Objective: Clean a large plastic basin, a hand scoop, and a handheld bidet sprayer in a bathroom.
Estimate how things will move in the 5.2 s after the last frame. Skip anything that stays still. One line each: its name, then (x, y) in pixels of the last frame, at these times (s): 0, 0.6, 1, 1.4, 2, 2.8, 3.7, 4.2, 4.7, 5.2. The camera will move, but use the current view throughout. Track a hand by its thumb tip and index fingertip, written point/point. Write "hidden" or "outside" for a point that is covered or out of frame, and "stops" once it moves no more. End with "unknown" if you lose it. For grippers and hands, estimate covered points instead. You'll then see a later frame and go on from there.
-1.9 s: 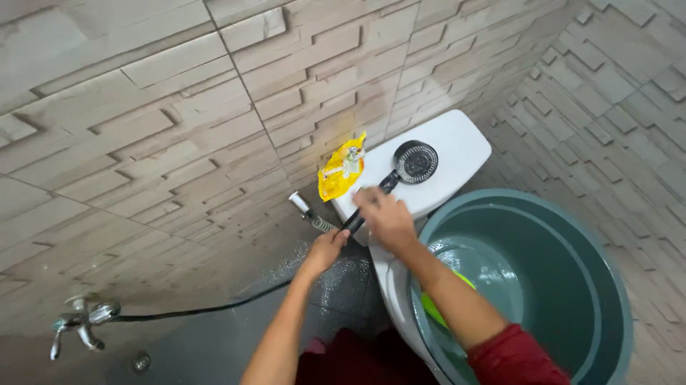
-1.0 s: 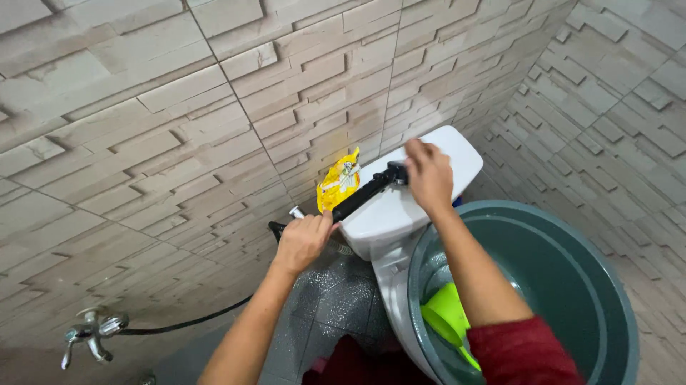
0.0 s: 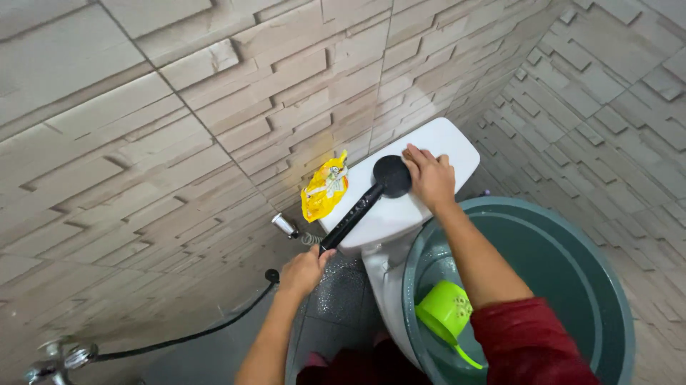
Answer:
black handheld shower sprayer with hose: (370, 198) (367, 199) (373, 185) (375, 186) (365, 179) (352, 218) (346, 214) (345, 224) (351, 215) (358, 214)
small brown scrub brush: (414, 155) (396, 149) (338, 208) (349, 202) (339, 208) (389, 172) (378, 165) (359, 192) (387, 175) (384, 194)
left hand: (333, 252)/(317, 257) (330, 250)/(314, 255) (337, 246)/(325, 238) (338, 249)/(333, 234) (346, 261)/(345, 232) (318, 262)/(312, 261) (298, 260)/(291, 250) (303, 263)/(296, 252) (309, 266)/(305, 248) (309, 266)/(306, 248)
right hand: (400, 169)/(398, 154) (386, 165)/(383, 148) (339, 220)/(330, 197) (344, 219)/(335, 196) (338, 216)/(336, 193) (377, 188)/(377, 166) (369, 185)/(364, 169) (361, 202)/(353, 186) (377, 193)/(374, 172) (376, 211)/(374, 189)

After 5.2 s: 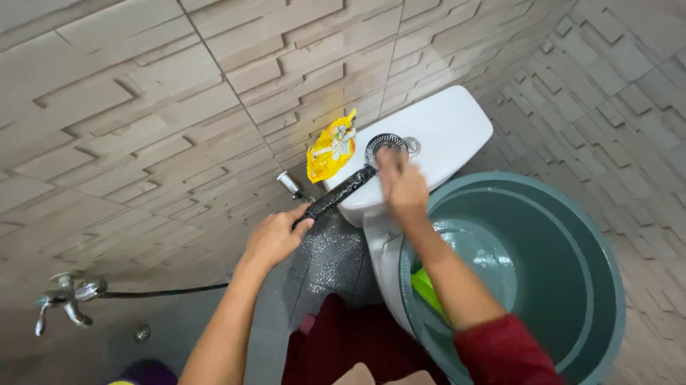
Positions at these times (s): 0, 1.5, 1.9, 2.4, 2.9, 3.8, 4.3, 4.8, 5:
black handheld shower sprayer with hose: (362, 176) (358, 183) (357, 183) (366, 170) (379, 156) (410, 117) (429, 120) (439, 114) (429, 117)
small brown scrub brush: (391, 158) (387, 150) (393, 129) (320, 200) (353, 178) (401, 127) (397, 122) (408, 116) (344, 179)
left hand: (309, 223)/(308, 206) (305, 222)/(304, 206) (307, 221)/(304, 205) (318, 218)/(318, 209) (334, 200)/(324, 220) (360, 180)/(368, 179) (359, 184)/(354, 190) (341, 198)/(340, 206) (339, 195)/(338, 203)
right hand: (381, 175)/(381, 152) (381, 159)/(375, 142) (382, 150)/(379, 130) (323, 207)/(320, 185) (348, 188)/(348, 167) (376, 149)/(416, 112) (387, 139)/(400, 107) (392, 136)/(395, 111) (347, 190)/(340, 166)

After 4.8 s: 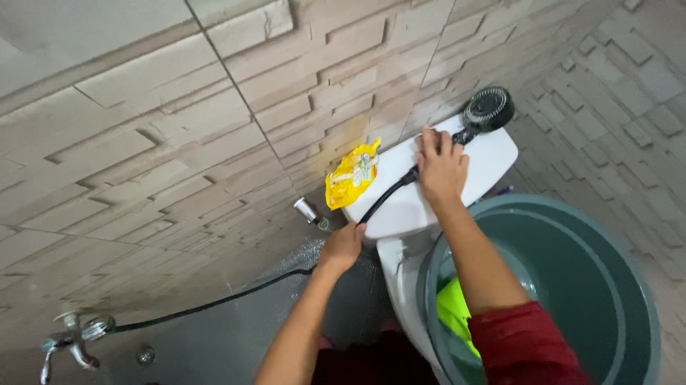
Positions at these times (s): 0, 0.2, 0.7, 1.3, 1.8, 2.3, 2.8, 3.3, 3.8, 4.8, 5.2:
black handheld shower sprayer with hose: (463, 137) (453, 140) (451, 138) (448, 141) (455, 129) (467, 124) (477, 124) (461, 124) (461, 124) (460, 124) (454, 124)
small brown scrub brush: (432, 140) (367, 206) (390, 179) (381, 195) (393, 173) (404, 167) (397, 174) (364, 210) (403, 164) (372, 186) (376, 180)
yellow soap pouch: (353, 175) (353, 175) (353, 175) (353, 175) (353, 175) (353, 175) (353, 175) (353, 175) (310, 198) (336, 258) (336, 258)
left hand: (363, 224)/(360, 230) (360, 220)/(357, 227) (361, 225)/(357, 229) (359, 229)/(355, 231) (348, 236)/(347, 246) (364, 224)/(359, 229) (363, 222)/(356, 227) (359, 225)/(354, 226) (350, 220)/(348, 226) (346, 211)/(345, 216) (345, 212)/(343, 221)
right hand: (415, 160)/(419, 135) (370, 217)/(363, 192) (380, 197)/(376, 178) (372, 208)/(368, 186) (384, 191)/(381, 168) (392, 186)/(387, 164) (383, 197)/(378, 176) (371, 218)/(361, 196) (387, 184)/(382, 165) (373, 194)/(368, 173) (372, 193)/(364, 175)

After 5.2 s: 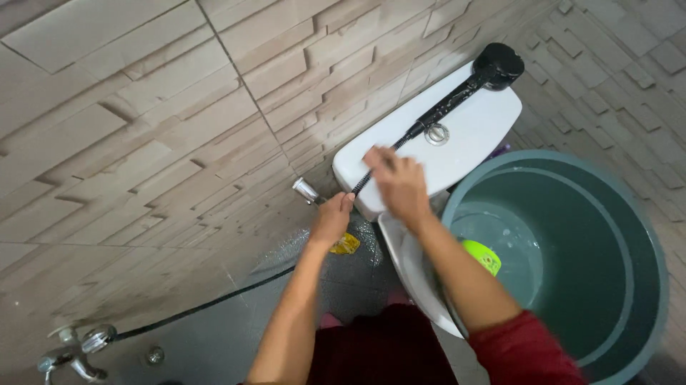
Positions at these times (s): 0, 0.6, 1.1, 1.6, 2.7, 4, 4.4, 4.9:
black handheld shower sprayer with hose: (464, 91) (485, 88) (485, 81) (491, 82) (487, 82) (494, 92) (478, 98) (448, 114)
small brown scrub brush: (383, 158) (366, 189) (395, 156) (429, 121) (421, 120) (428, 129) (387, 174) (418, 138)
left hand: (351, 195)/(349, 205) (362, 200)/(359, 205) (363, 201)/(360, 203) (358, 205)/(354, 205) (351, 207)/(349, 213) (342, 215)/(342, 233) (359, 205)/(354, 209) (331, 229)/(329, 232)
right hand: (380, 173)/(370, 154) (373, 195)/(366, 175) (396, 170)/(386, 148) (418, 140)/(417, 117) (404, 134)/(408, 124) (415, 152)/(409, 129) (391, 193)/(372, 168) (413, 152)/(405, 130)

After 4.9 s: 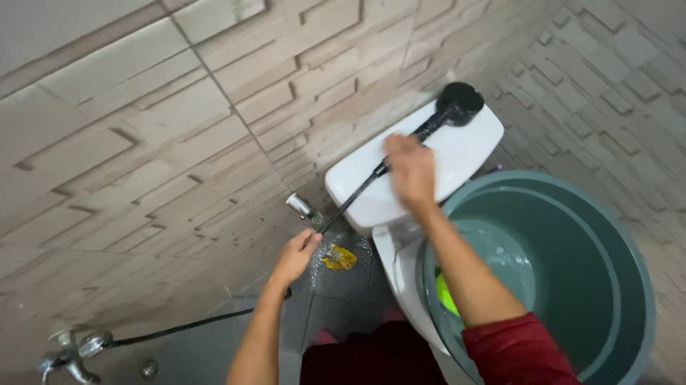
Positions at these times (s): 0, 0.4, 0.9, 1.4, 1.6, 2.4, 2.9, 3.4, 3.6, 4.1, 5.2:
black handheld shower sprayer with hose: (432, 124) (436, 117) (438, 113) (420, 133) (409, 148) (406, 144) (410, 147) (411, 153) (402, 167) (376, 191) (371, 199)
small brown scrub brush: (400, 145) (396, 145) (378, 145) (393, 150) (433, 114) (425, 110) (445, 110) (514, 71) (438, 124) (428, 133) (388, 150)
left hand: (320, 234)/(319, 236) (344, 212)/(339, 219) (342, 211)/(337, 217) (310, 233)/(304, 233) (322, 225)/(309, 214) (385, 176)/(376, 166) (394, 200)/(384, 190) (397, 220)/(385, 208) (391, 227)/(380, 215) (361, 230)/(352, 239) (354, 229)/(339, 220)
right hand: (396, 159)/(388, 138) (396, 155)/(386, 136) (377, 161)/(370, 138) (393, 158)/(386, 137) (424, 132)/(423, 108) (413, 132)/(411, 107) (418, 136)/(416, 109) (475, 88)/(489, 52) (421, 135)/(425, 111) (417, 147)/(420, 119) (389, 171)/(376, 152)

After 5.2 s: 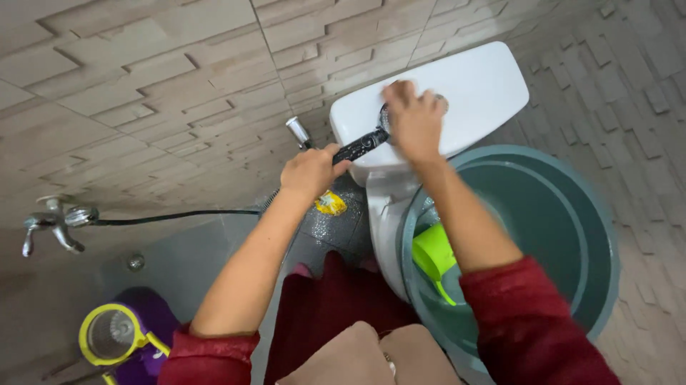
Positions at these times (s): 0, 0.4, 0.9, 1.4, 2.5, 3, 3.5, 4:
black handheld shower sprayer with hose: (371, 140) (367, 142) (361, 135) (375, 120) (376, 119) (380, 109) (388, 110) (391, 110)
small brown scrub brush: (400, 91) (386, 111) (402, 103) (361, 132) (335, 136) (369, 105) (370, 138) (393, 143)
left hand: (347, 166)/(335, 156) (348, 167)/(330, 160) (292, 162)/(284, 163) (311, 166)/(309, 160) (319, 160)/(314, 156) (338, 139)/(340, 153) (351, 135)/(352, 158) (358, 142)/(358, 164)
right hand: (396, 115)/(388, 91) (387, 127)/(377, 102) (388, 123)/(388, 96) (353, 143)/(351, 117) (337, 145)/(331, 122) (354, 123)/(356, 95) (368, 142)/(385, 112) (385, 139)/(406, 120)

